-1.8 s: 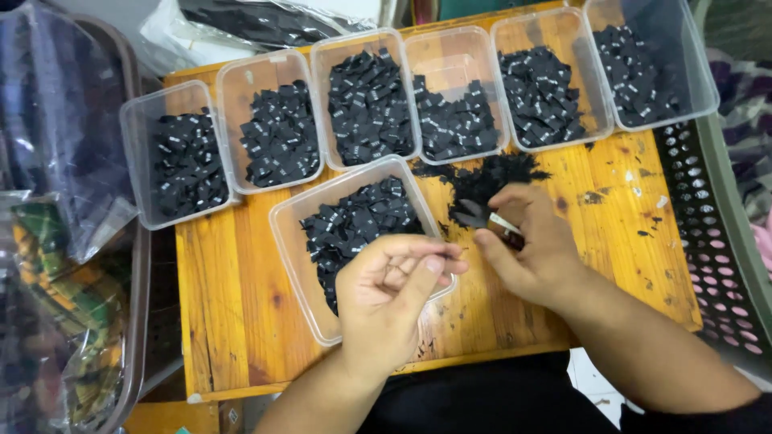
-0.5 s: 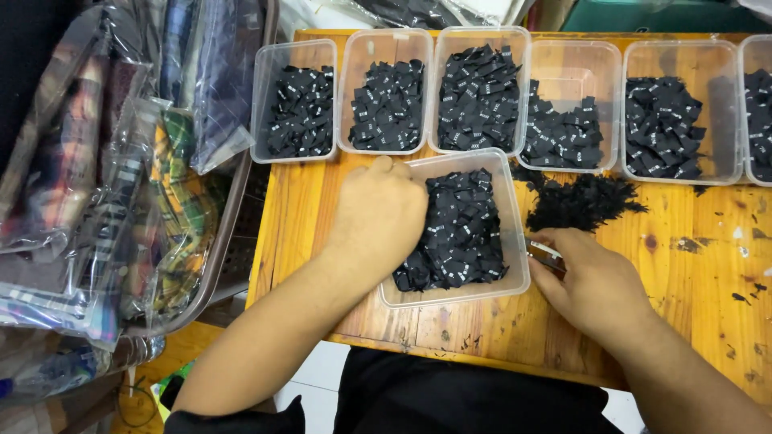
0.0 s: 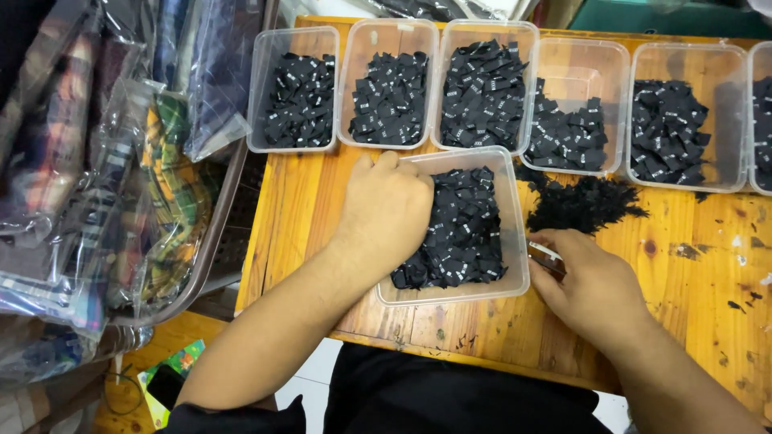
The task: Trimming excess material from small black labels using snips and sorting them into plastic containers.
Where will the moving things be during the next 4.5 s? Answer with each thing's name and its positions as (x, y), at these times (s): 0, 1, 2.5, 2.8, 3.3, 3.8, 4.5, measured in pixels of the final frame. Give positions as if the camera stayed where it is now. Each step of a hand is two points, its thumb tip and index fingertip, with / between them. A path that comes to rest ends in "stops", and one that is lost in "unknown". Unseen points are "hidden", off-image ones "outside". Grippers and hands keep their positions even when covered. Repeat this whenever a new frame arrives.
metal thread snips: (544, 254) (558, 254) (565, 249) (566, 248) (574, 242) stops
handful of black labels: hidden hidden hidden hidden hidden (419, 183) (396, 185)
left hand: (407, 197)/(413, 201) (375, 132)/(378, 149) (399, 245)/(397, 263) (401, 245)/(398, 264) (443, 207)/(431, 218) (412, 197)/(435, 175) (377, 146)/(406, 176)
right hand: (528, 266)/(535, 236) (540, 256)/(550, 238) (546, 244)/(561, 229) (547, 245)/(562, 229) (558, 241)/(569, 225) stops

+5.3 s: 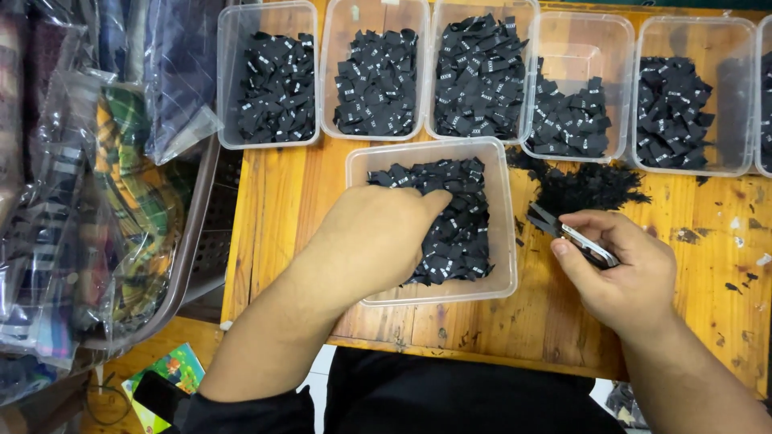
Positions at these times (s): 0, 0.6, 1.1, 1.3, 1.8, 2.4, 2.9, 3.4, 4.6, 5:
metal thread snips: (577, 239) (577, 243) (578, 244) (578, 244) (580, 239) (578, 240) (578, 240) (582, 238) (602, 261) (642, 286)
handful of black labels: hidden hidden hidden (422, 204) (415, 194) (391, 187) (386, 189) (399, 207) (489, 249) (544, 292)
left hand: (398, 228)/(429, 213) (387, 218)/(414, 208) (397, 209)/(407, 222) (448, 204)/(451, 197) (405, 176)/(418, 186) (396, 149)/(400, 142) (362, 131)/(402, 168) (373, 140)/(429, 185) (471, 204)/(539, 223) (555, 257)/(600, 242)
right hand: (559, 239)/(568, 221) (561, 245)/(571, 225) (562, 245)/(572, 225) (562, 245)/(572, 225) (565, 242)/(574, 227) (564, 242)/(574, 224) (565, 241)/(573, 224) (568, 240)/(576, 223) (563, 254)/(547, 238) (577, 293)/(569, 260)

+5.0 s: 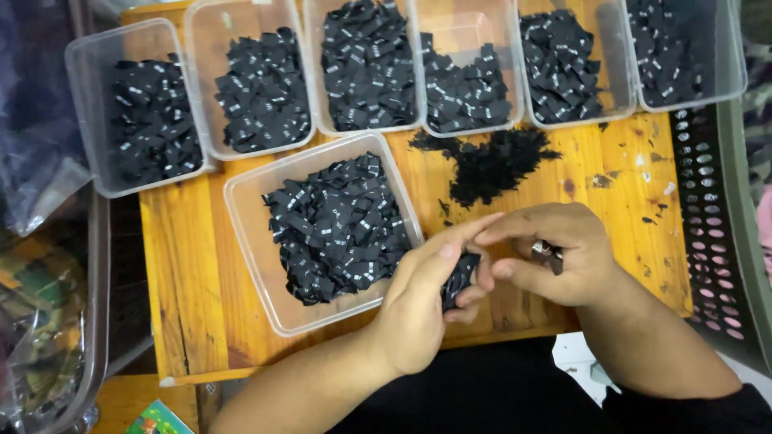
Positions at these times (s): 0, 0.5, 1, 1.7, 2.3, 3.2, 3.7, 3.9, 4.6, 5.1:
metal thread snips: (545, 251) (562, 231) (580, 234) (582, 248) (536, 226) (507, 237) stops
handful of black labels: (458, 278) (478, 286) (481, 281) (484, 302) (456, 267) (446, 268) stops
small black label: hidden (499, 251) (513, 248) (512, 262) (503, 225) (494, 229) stops
left hand: (458, 243)/(503, 215) (488, 260)/(513, 230) (513, 266)/(526, 270) (511, 276)/(512, 280) (491, 241)/(492, 233) (480, 240)/(487, 235) (476, 240)/(482, 235) (478, 241)/(484, 233) (478, 241)/(485, 236) (481, 241)/(487, 239)
right hand: (491, 270)/(477, 240) (507, 239)/(502, 233) (520, 235)/(518, 233) (520, 263)/(518, 245) (553, 233)/(515, 245) (517, 254)/(497, 261) (509, 257)/(492, 257) (507, 257)/(488, 253) (508, 252)/(490, 255) (515, 250)/(503, 267)

